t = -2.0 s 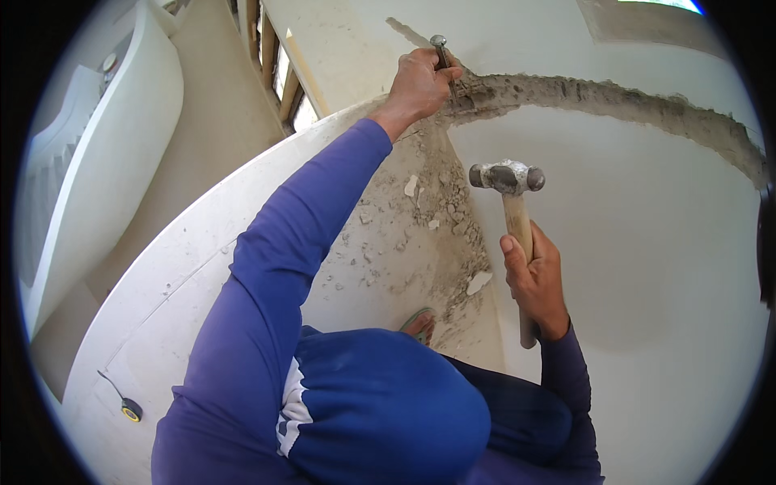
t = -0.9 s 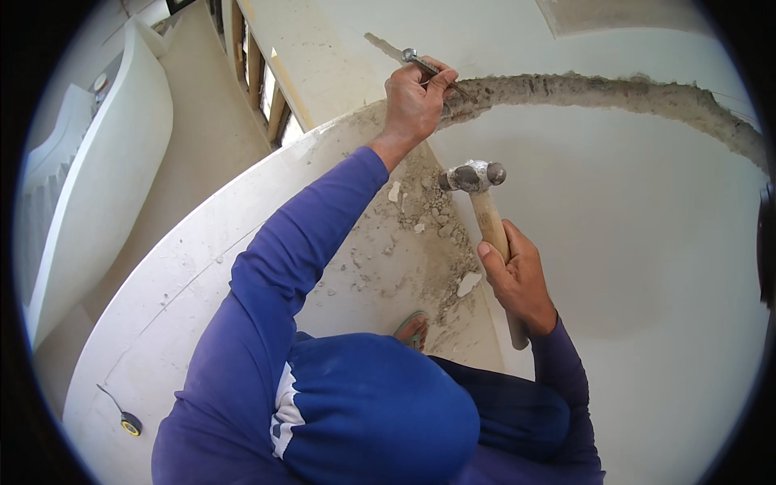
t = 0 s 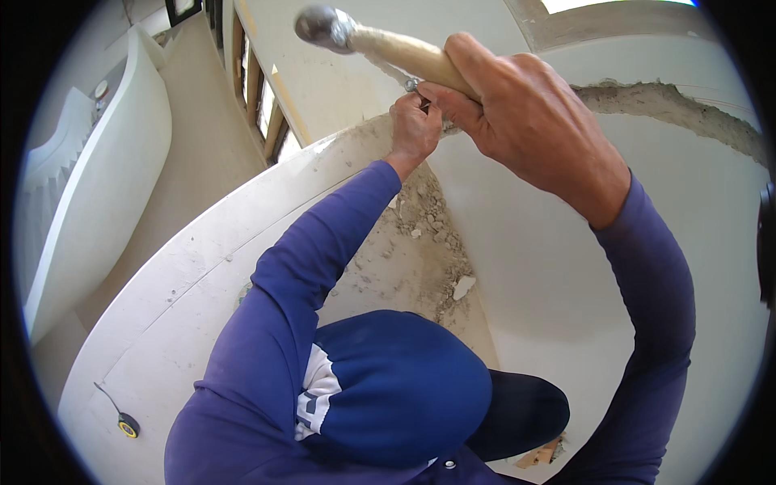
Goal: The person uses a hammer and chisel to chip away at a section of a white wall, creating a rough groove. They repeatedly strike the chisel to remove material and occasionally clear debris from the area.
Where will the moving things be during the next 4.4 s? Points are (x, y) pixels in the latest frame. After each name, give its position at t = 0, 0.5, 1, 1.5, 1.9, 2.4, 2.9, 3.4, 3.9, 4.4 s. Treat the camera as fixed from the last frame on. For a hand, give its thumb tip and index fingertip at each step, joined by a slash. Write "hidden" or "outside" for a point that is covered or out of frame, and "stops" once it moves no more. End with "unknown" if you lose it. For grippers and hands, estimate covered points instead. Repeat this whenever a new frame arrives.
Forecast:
ball-peen hammer with wooden handle: (406, 53) (435, 81) (451, 81) (450, 65) (468, 75) (451, 43) (489, 2) (534, 11) (487, 71) (495, 92)
steel chisel: (424, 101) (430, 104) (435, 101) (443, 96) (453, 99) (446, 96) (441, 92) (441, 95) (457, 98) (455, 99)
left hand: (447, 96)/(442, 102) (450, 98)/(443, 100) (454, 97)/(449, 104) (459, 100)/(456, 104) (467, 99)/(464, 104) (462, 97)/(458, 102) (461, 96)/(455, 101) (460, 97)/(454, 102) (475, 100)/(468, 105) (472, 95)/(467, 98)
right hand: (437, 93)/(466, 78) (468, 103)/(481, 96) (473, 102)/(498, 89) (470, 98)/(506, 97) (486, 100)/(514, 98) (473, 80)/(513, 82) (459, 46)/(500, 43) (467, 40)/(510, 34) (492, 106)/(523, 111) (506, 114)/(533, 118)

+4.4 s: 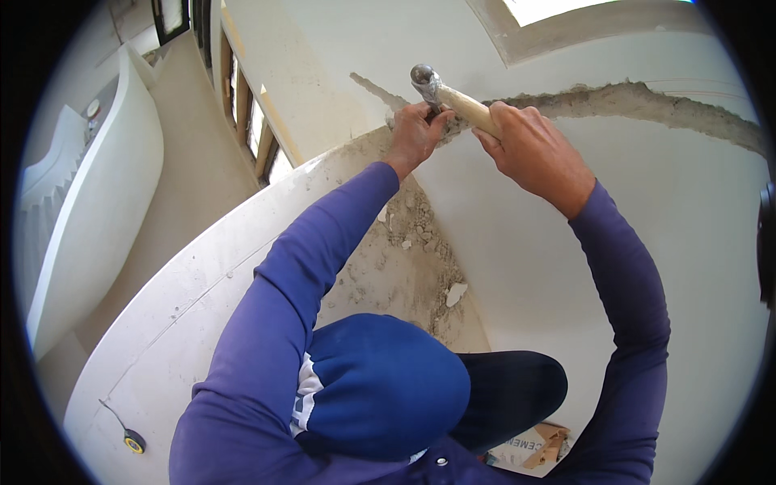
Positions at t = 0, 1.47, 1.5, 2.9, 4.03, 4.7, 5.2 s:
ball-peen hammer with wooden handle: (467, 107) (519, 31) (560, 21) (647, 88) (500, 122) (541, 134) (476, 63)
steel chisel: (434, 114) (435, 108) (435, 110) (446, 111) (433, 107) (410, 108) (423, 115)
left hand: (450, 109)/(445, 112) (451, 114)/(447, 118) (449, 115)/(445, 119) (457, 121)/(452, 121) (441, 113)/(440, 114) (422, 110)/(427, 114) (431, 119)/(435, 124)
right hand: (478, 127)/(504, 129) (512, 76)/(532, 90) (522, 56)/(539, 75) (547, 102)/(556, 104) (501, 158)/(515, 170) (532, 165)/(521, 166) (476, 99)/(504, 106)

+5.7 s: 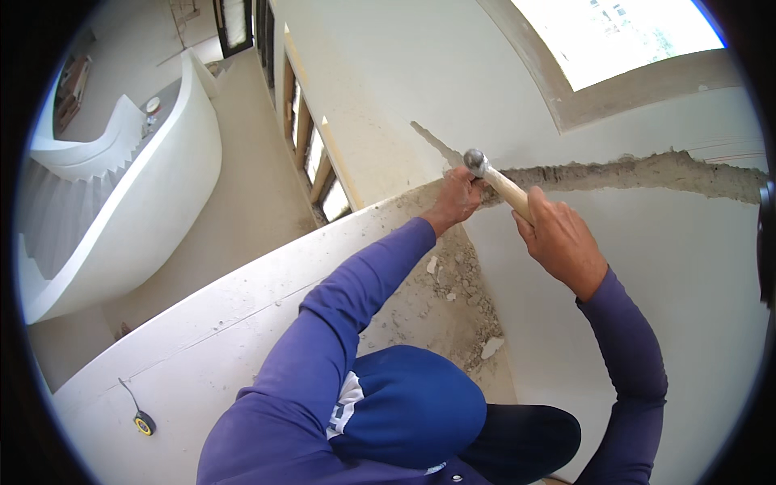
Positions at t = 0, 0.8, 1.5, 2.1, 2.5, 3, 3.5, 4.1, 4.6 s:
ball-peen hammer with wooden handle: (507, 189) (511, 160) (525, 185) (587, 246) (550, 279) (452, 315) (435, 312) (477, 259) (463, 253)
steel chisel: (477, 181) (472, 175) (454, 171) (437, 180) (449, 196) (449, 192) (457, 201) (459, 200) (461, 188)
left hand: (483, 181)/(488, 182) (479, 176)/(482, 176) (460, 169)/(463, 172) (458, 176)/(456, 178) (475, 191)/(466, 192) (470, 191)/(474, 188) (474, 197)/(483, 194) (481, 193)/(488, 190) (481, 185)/(487, 182)
right hand: (523, 214)/(541, 215) (502, 184)/(529, 188) (522, 216)/(540, 225) (557, 266)/(554, 269) (528, 298)/(525, 291) (451, 338)/(468, 319) (447, 326)/(469, 321) (490, 275)/(500, 283) (474, 279)/(493, 278)

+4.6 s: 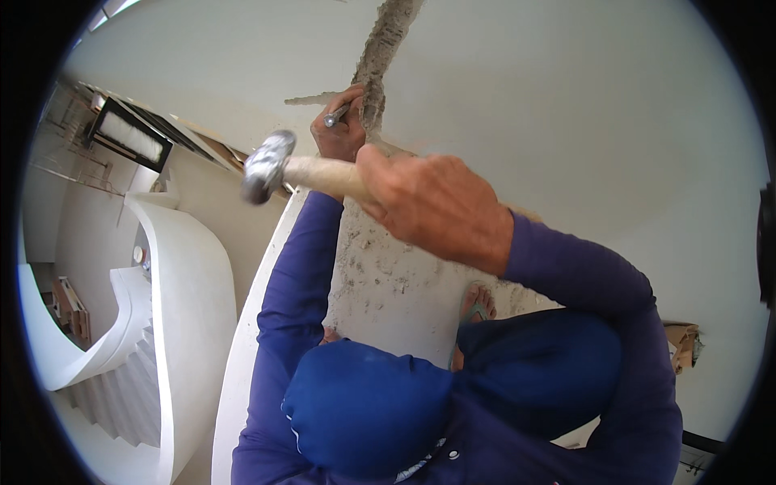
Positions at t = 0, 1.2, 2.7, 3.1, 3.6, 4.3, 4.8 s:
ball-peen hammer with wooden handle: (330, 176) (305, 198) (470, 193) (494, 217) (481, 232) (462, 162) (484, 152)
steel chisel: (341, 113) (343, 114) (376, 137) (382, 133) (395, 134) (348, 84) (357, 90)
left hand: (357, 94)/(360, 88) (358, 103)/(362, 97) (379, 125)/(373, 112) (388, 117)/(379, 105) (395, 116)/(386, 113) (365, 86)/(364, 83) (363, 93)/(371, 85)
right hand: (367, 189)/(386, 174) (352, 215)/(370, 194) (455, 215)/(459, 216) (455, 236)/(467, 220) (443, 223)/(453, 207) (445, 182)/(457, 185) (473, 187)/(475, 180)

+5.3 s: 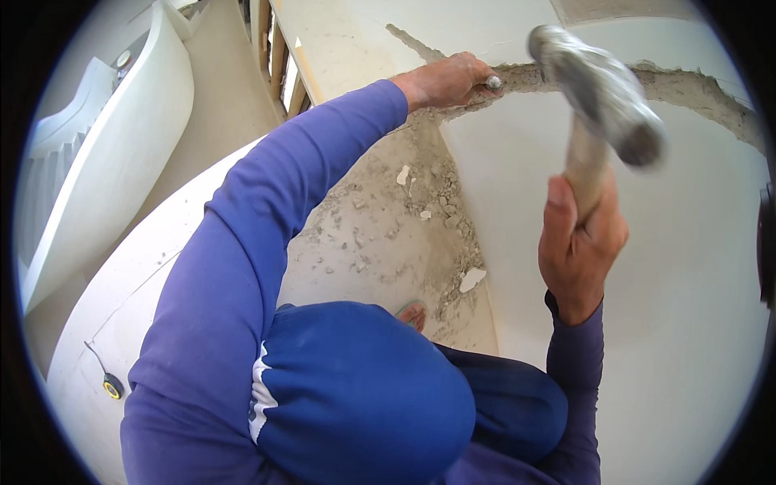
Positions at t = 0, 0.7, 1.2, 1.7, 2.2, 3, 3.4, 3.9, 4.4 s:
ball-peen hammer with wooden handle: (587, 158) (603, 169) (540, 118) (602, 100) (693, 152) (718, 160) (721, 182) (661, 176) (563, 114)
steel chisel: (487, 82) (472, 71) (496, 85) (499, 84) (504, 82) (503, 78) (509, 80) stops
left hand: (481, 89)/(492, 89) (480, 81)/(493, 84) (499, 93)/(507, 93) (492, 89)/(504, 94) (492, 90)/(508, 96) (491, 86)/(503, 92) (497, 87)/(506, 93) (492, 87)/(502, 92) (501, 87)/(510, 90)
right hand: (539, 182)/(560, 163) (567, 193)/(570, 190) (537, 148)/(557, 149) (576, 130)/(590, 138) (605, 141)/(604, 158) (628, 142)/(616, 160) (632, 148)/(622, 167) (575, 142)/(585, 151) (564, 131)/(571, 156)

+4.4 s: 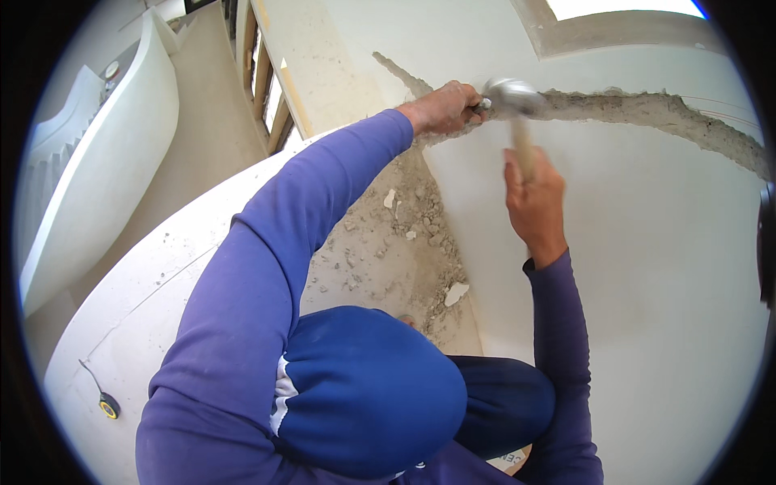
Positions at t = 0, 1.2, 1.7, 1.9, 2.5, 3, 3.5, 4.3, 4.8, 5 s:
ball-peen hammer with wooden handle: (523, 141) (676, 161) (644, 177) (534, 105) (662, 157) (540, 136) (440, 231) (389, 283) (437, 242) (511, 60)
steel chisel: (478, 105) (469, 101) (471, 99) (471, 101) (471, 101) (471, 101) (399, 99) (415, 95) (418, 88) (418, 87)
left hand: (468, 112)/(477, 115) (460, 110)/(469, 116) (464, 109)/(472, 111) (463, 120)/(469, 120) (467, 114)/(471, 114) (468, 115)/(470, 114) (405, 104)/(411, 105) (426, 93)/(431, 98) (433, 93)/(442, 99) (436, 88)/(443, 97)
right hand: (524, 156)/(531, 176) (597, 147)/(582, 169) (559, 142)/(552, 155) (523, 132)/(530, 160) (571, 137)/(565, 162) (516, 147)/(522, 172) (427, 243)/(433, 254) (382, 292)/(382, 300) (430, 257)/(434, 249) (502, 92)/(515, 84)

